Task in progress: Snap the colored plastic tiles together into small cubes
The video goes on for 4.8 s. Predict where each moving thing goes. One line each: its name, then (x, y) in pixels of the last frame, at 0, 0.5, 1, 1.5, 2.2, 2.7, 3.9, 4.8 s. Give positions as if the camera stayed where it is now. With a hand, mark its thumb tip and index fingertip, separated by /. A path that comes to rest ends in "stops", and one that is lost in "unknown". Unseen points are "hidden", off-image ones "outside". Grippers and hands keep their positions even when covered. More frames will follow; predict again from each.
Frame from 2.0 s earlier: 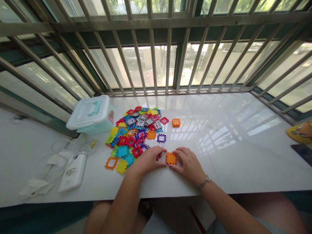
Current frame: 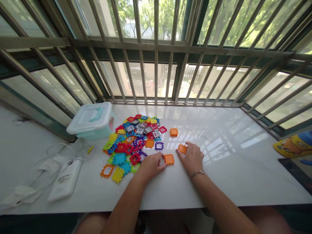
solid orange tile: (182, 149) (182, 145) (175, 130) stops
solid orange tile: (169, 159) (169, 159) (169, 159) (169, 159) (169, 159) (169, 158) (159, 147) (159, 146)
left hand: (164, 165)/(164, 159) (165, 165)/(164, 159) (165, 164)/(165, 159) (165, 164)/(165, 158) (165, 164)/(165, 158) (164, 164)/(164, 157) (156, 154)/(155, 148) (157, 154)/(156, 148)
right hand: (179, 149)/(186, 143) (178, 147)/(185, 140) (172, 132)/(179, 126) (172, 132)/(177, 127) (171, 132)/(176, 127) (174, 132)/(177, 127) (158, 154)/(159, 145) (160, 151)/(161, 142)

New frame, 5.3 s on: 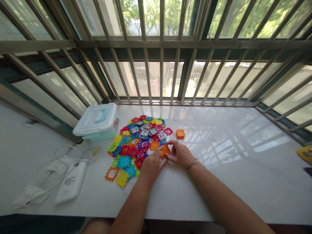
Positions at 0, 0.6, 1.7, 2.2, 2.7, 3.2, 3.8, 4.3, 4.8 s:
solid orange tile: (165, 150) (165, 149) (165, 150) (181, 133) stops
right hand: (167, 155)/(167, 144) (166, 157)/(167, 145) (165, 158)/(167, 145) (179, 137)/(184, 131) (180, 136)/(181, 133) (179, 136)/(180, 133) stops

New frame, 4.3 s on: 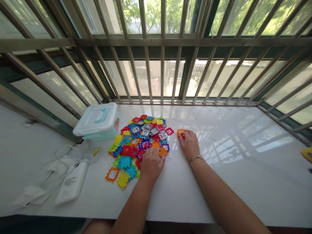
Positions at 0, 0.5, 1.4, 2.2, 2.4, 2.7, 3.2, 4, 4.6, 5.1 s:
solid orange tile: (163, 153) (163, 153) (166, 152) (183, 133) stops
right hand: (181, 136)/(180, 135) (181, 136)/(181, 135) (170, 160)/(167, 156) (186, 137)/(184, 128) (185, 136)/(184, 127) (184, 136)/(183, 128) (183, 141)/(175, 131) (182, 139)/(177, 136) (182, 141)/(176, 130) (182, 139)/(177, 129)

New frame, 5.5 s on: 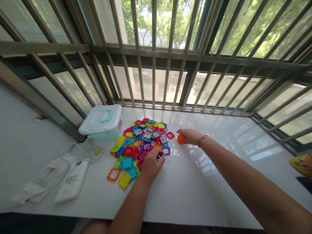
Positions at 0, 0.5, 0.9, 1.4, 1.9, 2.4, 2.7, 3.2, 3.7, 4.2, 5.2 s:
right hand: (182, 143)/(177, 133) (182, 142)/(178, 133) (181, 143)/(177, 133) (182, 143)/(177, 133) (181, 144)/(177, 134) (182, 144)/(178, 134) (182, 144)/(178, 134) (181, 143)/(178, 134) (182, 144)/(178, 134) (181, 142)/(177, 132) (222, 202)/(220, 196)

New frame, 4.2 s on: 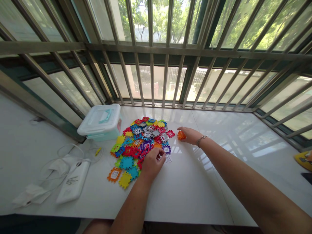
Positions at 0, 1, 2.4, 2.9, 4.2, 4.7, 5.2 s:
solid orange tile: (158, 146) (158, 146) (162, 163) stops
orange tile with white center: hidden hidden (161, 152) (161, 152) (161, 152) (161, 152) (159, 143)
left hand: (163, 154)/(163, 155) (158, 156)/(159, 151) (159, 152)/(160, 148) (155, 155)/(158, 151) (153, 152)/(155, 152) (153, 154)/(155, 154) (152, 146)/(153, 146)
right hand: (182, 140)/(178, 130) (225, 201)/(222, 194) (226, 201)/(224, 194) stops

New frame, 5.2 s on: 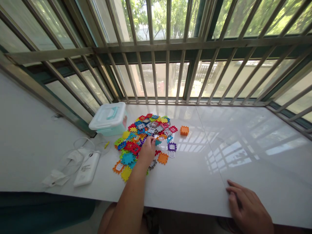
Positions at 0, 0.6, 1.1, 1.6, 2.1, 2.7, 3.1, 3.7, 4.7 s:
solid orange tile: (163, 159) (163, 159) (163, 159) (163, 158) (164, 159) (187, 163) (186, 163) (188, 161) (186, 132)
left hand: (154, 140)/(155, 140) (157, 139)/(153, 135) (156, 145)/(158, 144) (160, 166)/(163, 154) (163, 165)/(163, 157) (186, 170)/(183, 161) (179, 151)/(177, 153) (176, 149)/(172, 152) (175, 149)/(173, 153)
right hand: (230, 196)/(227, 189) (231, 196)/(228, 190) (231, 196)/(228, 190) (231, 196)/(228, 190) (231, 195)/(228, 190) (231, 195)/(228, 191) (211, 184)/(214, 176) (185, 164)/(190, 155) (183, 135)/(190, 127)

